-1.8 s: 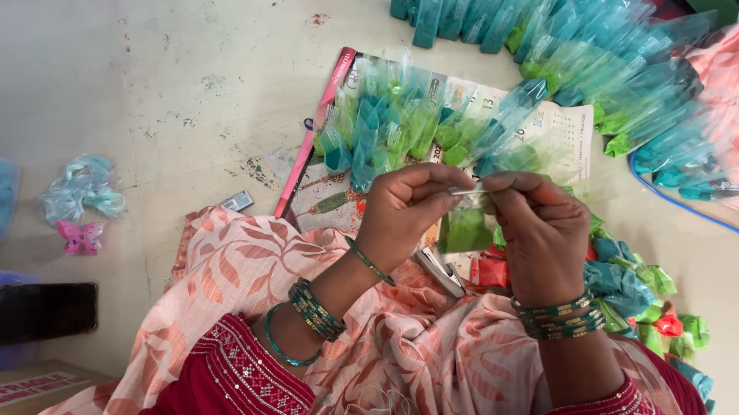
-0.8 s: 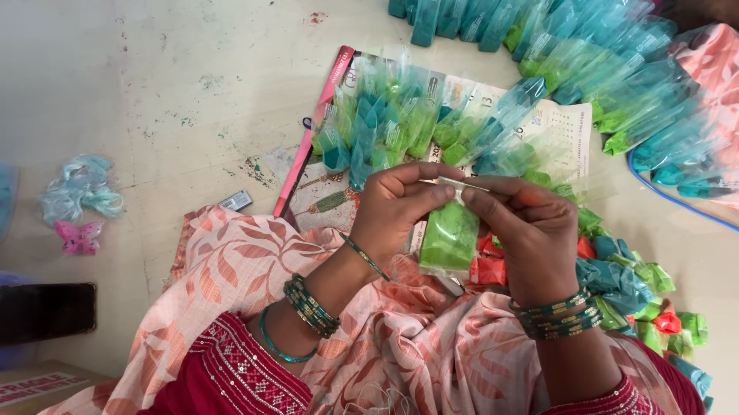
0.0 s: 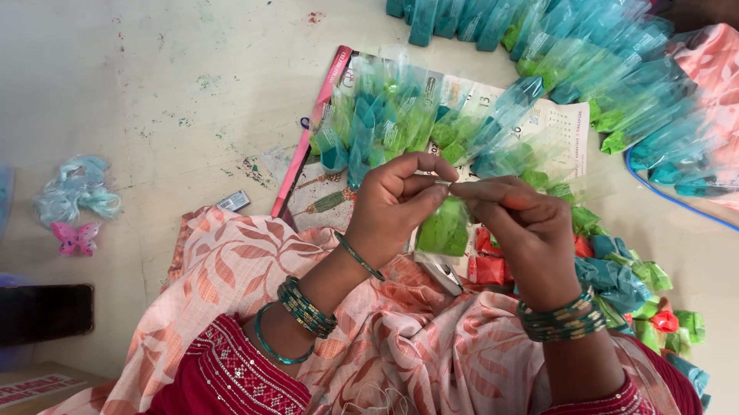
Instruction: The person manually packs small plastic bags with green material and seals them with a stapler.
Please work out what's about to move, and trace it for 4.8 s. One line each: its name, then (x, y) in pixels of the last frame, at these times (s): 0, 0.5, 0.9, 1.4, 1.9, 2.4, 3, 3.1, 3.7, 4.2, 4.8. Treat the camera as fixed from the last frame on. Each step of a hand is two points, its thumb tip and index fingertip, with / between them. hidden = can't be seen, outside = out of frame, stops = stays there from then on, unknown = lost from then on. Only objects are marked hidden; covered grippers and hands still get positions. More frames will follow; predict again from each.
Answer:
small clear bag of green powder: (443, 226) (445, 219) (464, 197) (458, 223) (454, 218) (454, 216) (453, 210) (453, 214) stops
left hand: (441, 193)/(449, 174) (447, 190)/(450, 171) (418, 176)/(424, 161) (415, 175)/(419, 166) (415, 176)/(419, 168) (418, 173)/(423, 165) (417, 173)/(424, 166) stops
right hand: (477, 205)/(460, 190) (466, 197)/(466, 188) (482, 188)/(485, 186) (467, 207)/(470, 208) (464, 207)/(468, 207) (469, 196)/(472, 197) (466, 195)/(469, 198) (463, 205)/(468, 207) (465, 202)/(467, 206) (462, 206)/(463, 207) (466, 203)/(468, 203)

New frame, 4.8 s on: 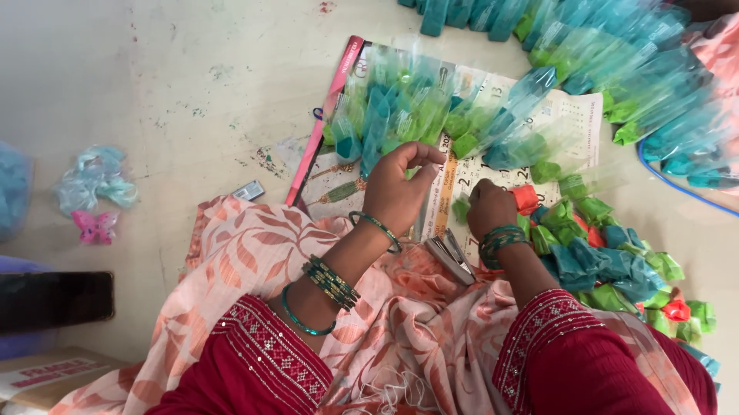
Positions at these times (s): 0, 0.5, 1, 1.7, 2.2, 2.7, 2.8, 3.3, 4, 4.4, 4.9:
small clear bag of green powder: (461, 209) (450, 209) (454, 200) (452, 202) (448, 231) (456, 225) (457, 219) (461, 218) (460, 213) (455, 204) (462, 204)
left hand: (434, 168)/(440, 162) (432, 171)/(439, 165) (429, 166)/(436, 160) (428, 163)/(434, 158) (460, 183)/(469, 191) (465, 192)/(462, 203) (465, 186)/(467, 193) (452, 184)/(462, 188) (456, 187)/(462, 183) (454, 177)/(456, 171) (458, 183)/(455, 188)
right hand: (476, 195)/(478, 196) (465, 197)/(467, 199) (470, 193)/(476, 194) (468, 193)/(476, 190) (483, 209)/(484, 209) (484, 190)/(483, 183) (485, 192)/(481, 180) (489, 199)/(481, 182) (496, 198)/(479, 182) (479, 192)/(474, 183) (487, 195)/(484, 180)

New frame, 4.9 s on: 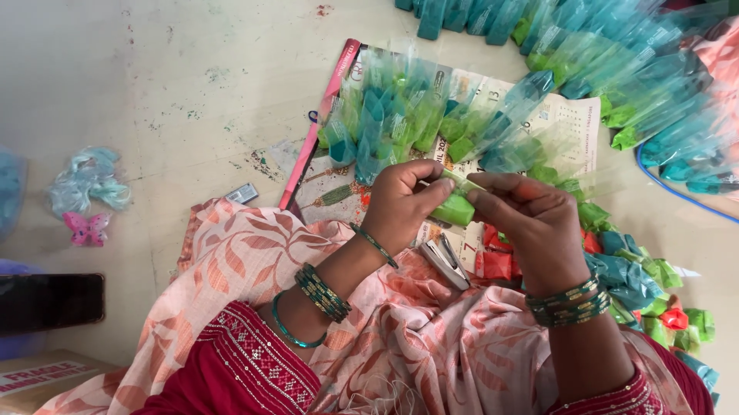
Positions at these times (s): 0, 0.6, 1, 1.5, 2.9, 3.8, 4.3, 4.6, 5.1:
small clear bag of green powder: (454, 205) (441, 203) (441, 204) (443, 196) (451, 197) (440, 176) (421, 173) (421, 176) (414, 171)
silver stapler: (445, 262) (445, 262) (445, 262) (445, 262) (445, 262) (445, 262) (445, 262) (431, 253) (459, 226)
left hand: (451, 184)/(448, 189) (435, 176)/(442, 186) (435, 175)/(440, 185) (448, 188)/(443, 178) (459, 188)/(456, 172) (459, 179)/(459, 162) (433, 159)/(440, 155) (428, 161)/(441, 156) (428, 162)/(435, 150)
right hand: (479, 197)/(477, 181) (470, 202)/(463, 187) (466, 212)/(453, 194) (478, 203)/(466, 185) (473, 201)/(480, 187) (460, 189)/(460, 179) (441, 238)/(456, 225) (423, 251)/(446, 243) (454, 224)/(448, 204)

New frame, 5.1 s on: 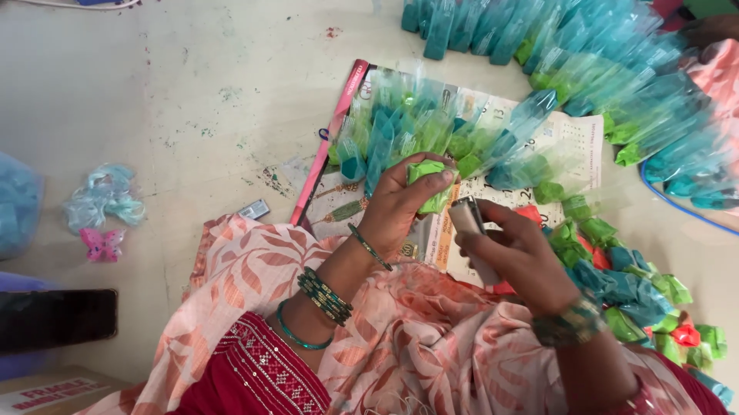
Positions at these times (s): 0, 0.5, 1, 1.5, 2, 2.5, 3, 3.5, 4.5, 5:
small clear bag of green powder: (430, 184) (445, 188) (451, 190) (452, 188) (448, 188) (415, 185) (538, 229) (541, 223) hidden hidden
silver stapler: (475, 239) (493, 229) (496, 229) (499, 226) (461, 226) (441, 250) (453, 270) stops
small clear bag of green powder: (411, 196) (411, 196) (411, 196) (411, 196) (411, 196) (411, 196) (411, 196) (411, 196) (468, 196) (469, 206)
left hand: (443, 176)/(450, 165) (462, 196)/(469, 185) (460, 198)/(474, 188) (467, 209)/(471, 192) (450, 177)/(453, 183) (411, 163)/(421, 166) (414, 169)/(420, 163) (375, 155)/(374, 145) (443, 196)/(455, 179) (444, 206)/(441, 189)
right hand: (467, 236)/(460, 216) (462, 244)/(452, 215) (459, 244)/(457, 233) (461, 233)/(462, 221) (445, 228)/(448, 222) (426, 254)/(452, 245) (545, 235)/(569, 246) (418, 225)/(421, 191) (524, 181)/(514, 182) (492, 194)/(495, 201)

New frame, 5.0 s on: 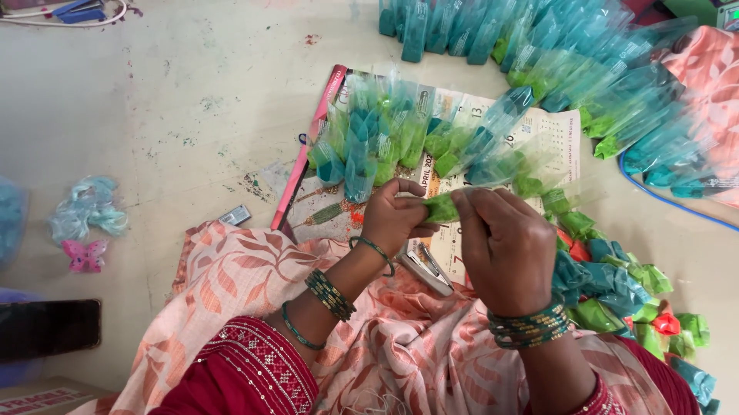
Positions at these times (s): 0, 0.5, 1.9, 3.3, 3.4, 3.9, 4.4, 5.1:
small clear bag of green powder: (442, 207) (440, 215) (409, 193) (451, 186) (452, 188) (445, 208) (435, 223) (453, 219)
left hand: (424, 208)/(421, 191) (425, 207)/(424, 210) (415, 192)/(426, 189) (438, 208)/(435, 186) (440, 210)/(437, 184) (438, 206)/(431, 192) (440, 198)/(432, 193) (453, 229)/(437, 217)
right hand: (460, 195)/(464, 201) (492, 195)/(513, 165) (423, 230)/(435, 209) (468, 204)/(475, 183) (468, 206)/(474, 190) (467, 208)/(467, 198) (457, 212)/(463, 204) (488, 197)/(489, 191)

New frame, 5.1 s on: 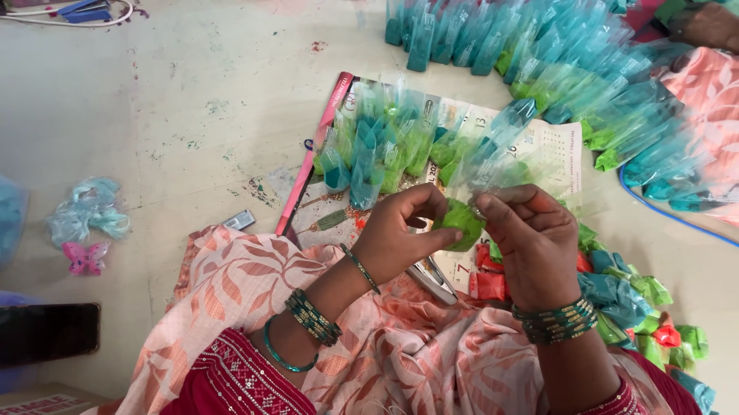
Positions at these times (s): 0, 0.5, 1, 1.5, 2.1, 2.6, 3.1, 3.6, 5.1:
small clear bag of green powder: (460, 225) (444, 238) (443, 237) (434, 240) (445, 244) (438, 248) (429, 257) (433, 243) (439, 240)
left hand: (459, 235)/(443, 223) (450, 215)/(445, 204) (449, 220)/(449, 209) (444, 210)/(446, 201) (449, 220)/(450, 203) (442, 209)/(443, 202) (429, 201)/(437, 199) (442, 210)/(438, 193) (445, 207)/(448, 190)
right hand: (494, 203)/(496, 197) (475, 220)/(476, 216) (493, 211)/(490, 203) (484, 212)/(485, 206) (483, 209)/(491, 193) (473, 211)/(473, 203) (471, 215)/(464, 204) (462, 217)/(456, 202) (485, 209)/(469, 188)

